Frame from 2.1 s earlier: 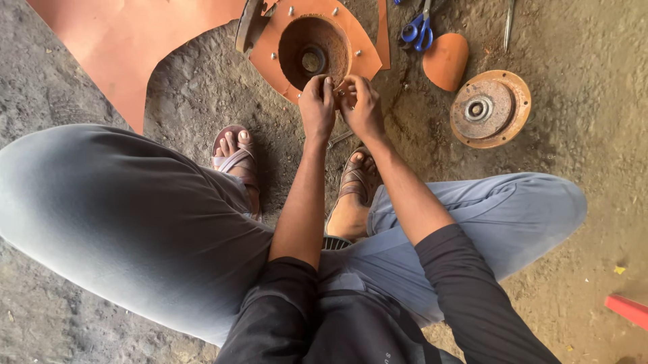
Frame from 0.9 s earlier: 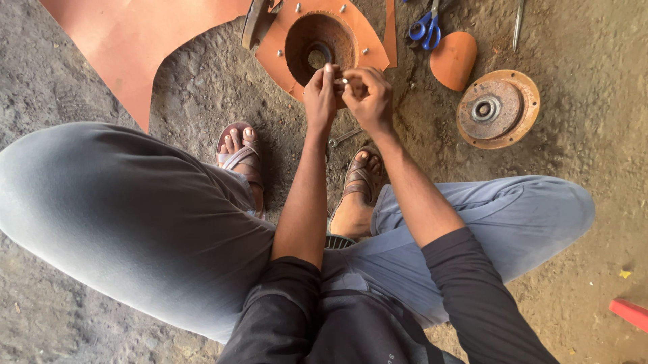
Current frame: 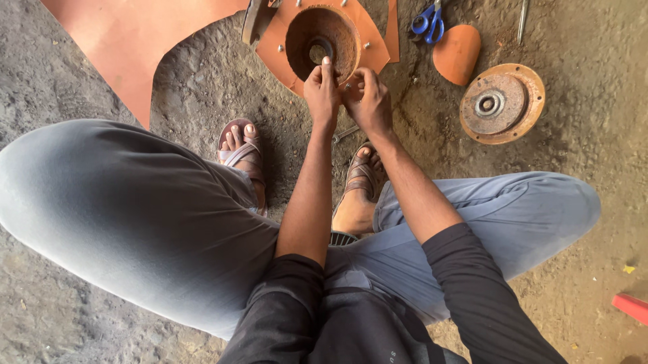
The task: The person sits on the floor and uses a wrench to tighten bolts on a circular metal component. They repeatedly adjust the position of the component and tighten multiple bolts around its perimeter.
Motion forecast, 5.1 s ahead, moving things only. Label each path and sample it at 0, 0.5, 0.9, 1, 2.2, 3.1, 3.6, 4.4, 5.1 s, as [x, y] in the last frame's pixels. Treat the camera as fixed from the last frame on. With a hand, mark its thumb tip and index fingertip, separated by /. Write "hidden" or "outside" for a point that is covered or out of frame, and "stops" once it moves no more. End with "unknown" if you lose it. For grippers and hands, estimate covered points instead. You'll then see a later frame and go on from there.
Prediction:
rusty pump housing with orange gasket: [322, 43] [322, 44] [322, 45] [322, 46] [321, 45] [318, 46] [319, 73] [311, 59] [309, 46]
left hand: [325, 52]/[336, 75] [327, 54]/[340, 75] [328, 54]/[340, 76] [329, 55]/[341, 75] [305, 45]/[321, 67] [293, 97]/[308, 97] [271, 104]/[282, 108] [272, 94]/[285, 100] [256, 81]/[276, 89]
right hand: [350, 86]/[355, 70] [346, 87]/[355, 70] [349, 86]/[348, 74] [346, 88]/[348, 75] [387, 38]/[390, 23] [370, 65]/[351, 57] [375, 99]/[371, 94] outside [397, 48]/[371, 67]

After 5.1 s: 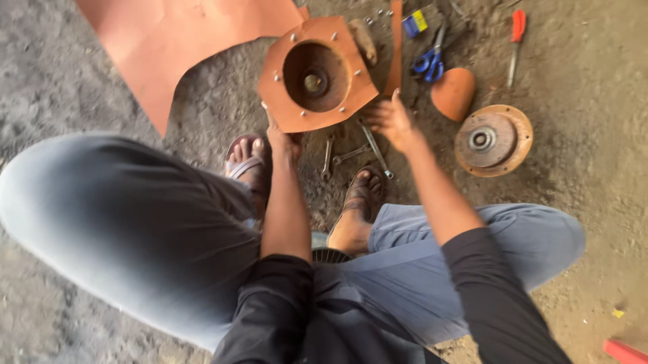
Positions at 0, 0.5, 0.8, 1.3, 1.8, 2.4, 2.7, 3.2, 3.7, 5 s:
rusty pump housing with orange gasket: [317, 75] [326, 76] [331, 74] [331, 74] [330, 74] stops
left hand: [265, 102]/[283, 110] [300, 115]/[304, 118] [311, 128]/[321, 124] [325, 139]/[317, 115] [302, 104]/[309, 114] [322, 110]/[317, 115] stops
right hand: [396, 83]/[371, 98] [401, 84]/[359, 87] [368, 101]/[358, 105] [319, 149]/[320, 139] [368, 94]/[369, 92] [337, 119]/[340, 117] [336, 118]/[339, 117] [333, 118]/[339, 110] [333, 116]/[337, 115] [333, 114]/[348, 110]

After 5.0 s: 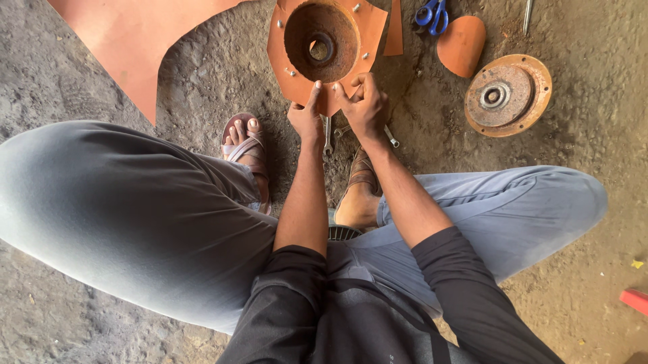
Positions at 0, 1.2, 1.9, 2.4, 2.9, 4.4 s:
left hand: [317, 82]/[314, 86] [279, 109]/[312, 93] [326, 80]/[305, 81] [329, 77]/[302, 79] stops
right hand: [333, 85]/[349, 79] [350, 101]/[344, 93] [345, 69]/[349, 67] [345, 69]/[350, 66] [335, 89]/[338, 84] [335, 90]/[339, 75]

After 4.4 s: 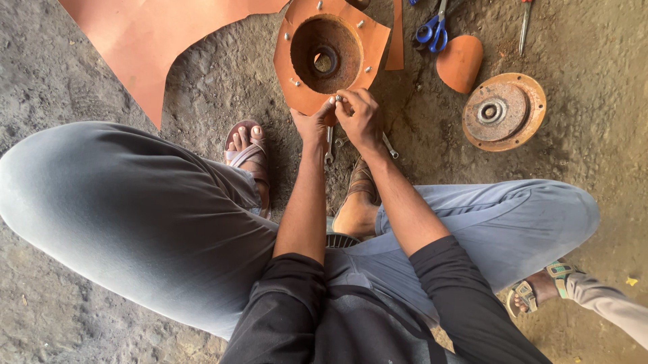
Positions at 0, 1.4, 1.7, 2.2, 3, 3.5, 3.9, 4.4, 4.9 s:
short steel wrench: [351, 138] [351, 138] [354, 141] [386, 98] [360, 93] [329, 107] [330, 106] [327, 101] [328, 99]
long steel ring wrench: [387, 143] [387, 143] [387, 143] [387, 143] [387, 143] [387, 143] [394, 121] [393, 119] [385, 115]
left hand: [332, 95]/[306, 88] [330, 125]/[325, 129] [338, 139]/[339, 135] [398, 151]/[394, 149] [362, 90]/[368, 80] [332, 104]/[327, 106] [334, 104]/[330, 97] [333, 99]/[335, 93] [336, 98]/[339, 92]
right hand: [338, 102]/[342, 89] [370, 132]/[370, 117] [371, 137]/[372, 131] [401, 88]/[402, 81] [379, 81]/[371, 84] [386, 94]/[383, 96] [378, 107]/[376, 109] [377, 122]/[389, 113] [373, 119]/[378, 114]

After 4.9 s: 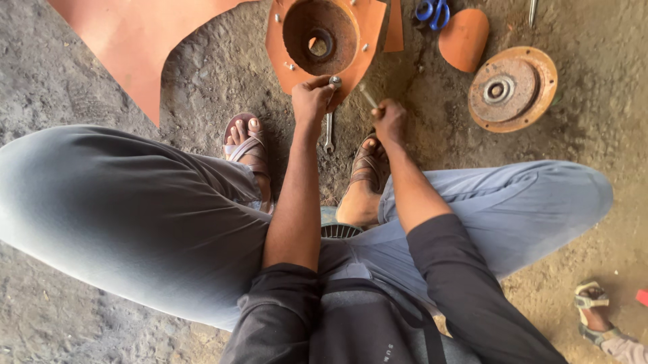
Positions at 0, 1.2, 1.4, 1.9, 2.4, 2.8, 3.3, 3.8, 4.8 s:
short steel wrench: [324, 86] [325, 85] [326, 86] [328, 90] [324, 89] [326, 93] [327, 93] [327, 91] [304, 147]
long steel ring wrench: [373, 102] [329, 54] [342, 55] [361, 82] [366, 78] [368, 90] [368, 104] [367, 107] [350, 79]
left hand: [332, 85]/[335, 78] [332, 86]/[335, 78] [335, 84]/[337, 76] [336, 89]/[330, 94] [331, 87]/[331, 91] [347, 90]/[326, 104] [333, 88]/[327, 99] [333, 83]/[325, 95] [295, 34]/[276, 25]
right hand: [373, 104]/[378, 98] [340, 73]/[351, 52] [349, 81]/[364, 57] [354, 88]/[376, 82] [355, 81]/[373, 84] [350, 90]/[376, 91] [346, 91]/[371, 101] [342, 88]/[365, 97] [339, 86]/[339, 80]

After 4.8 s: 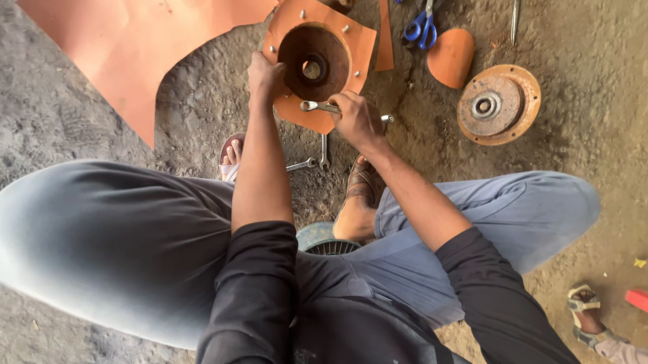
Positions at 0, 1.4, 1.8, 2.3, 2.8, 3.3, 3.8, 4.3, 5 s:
rusty pump housing with orange gasket: [315, 63] [322, 74] stops
long steel ring wrench: [346, 111] [374, 70] [396, 97] [350, 131] [397, 69] [370, 61] [395, 111] [345, 129] [386, 73]
left hand: [289, 58]/[269, 49] [294, 74]/[276, 78] stops
right hand: [332, 107]/[332, 101] [361, 103]/[369, 82] [364, 104]/[391, 111] [367, 109]/[350, 140] [373, 99]/[397, 82] [362, 97]/[370, 72] [373, 111]/[399, 125] [358, 115]/[342, 136] [369, 105]/[391, 85]

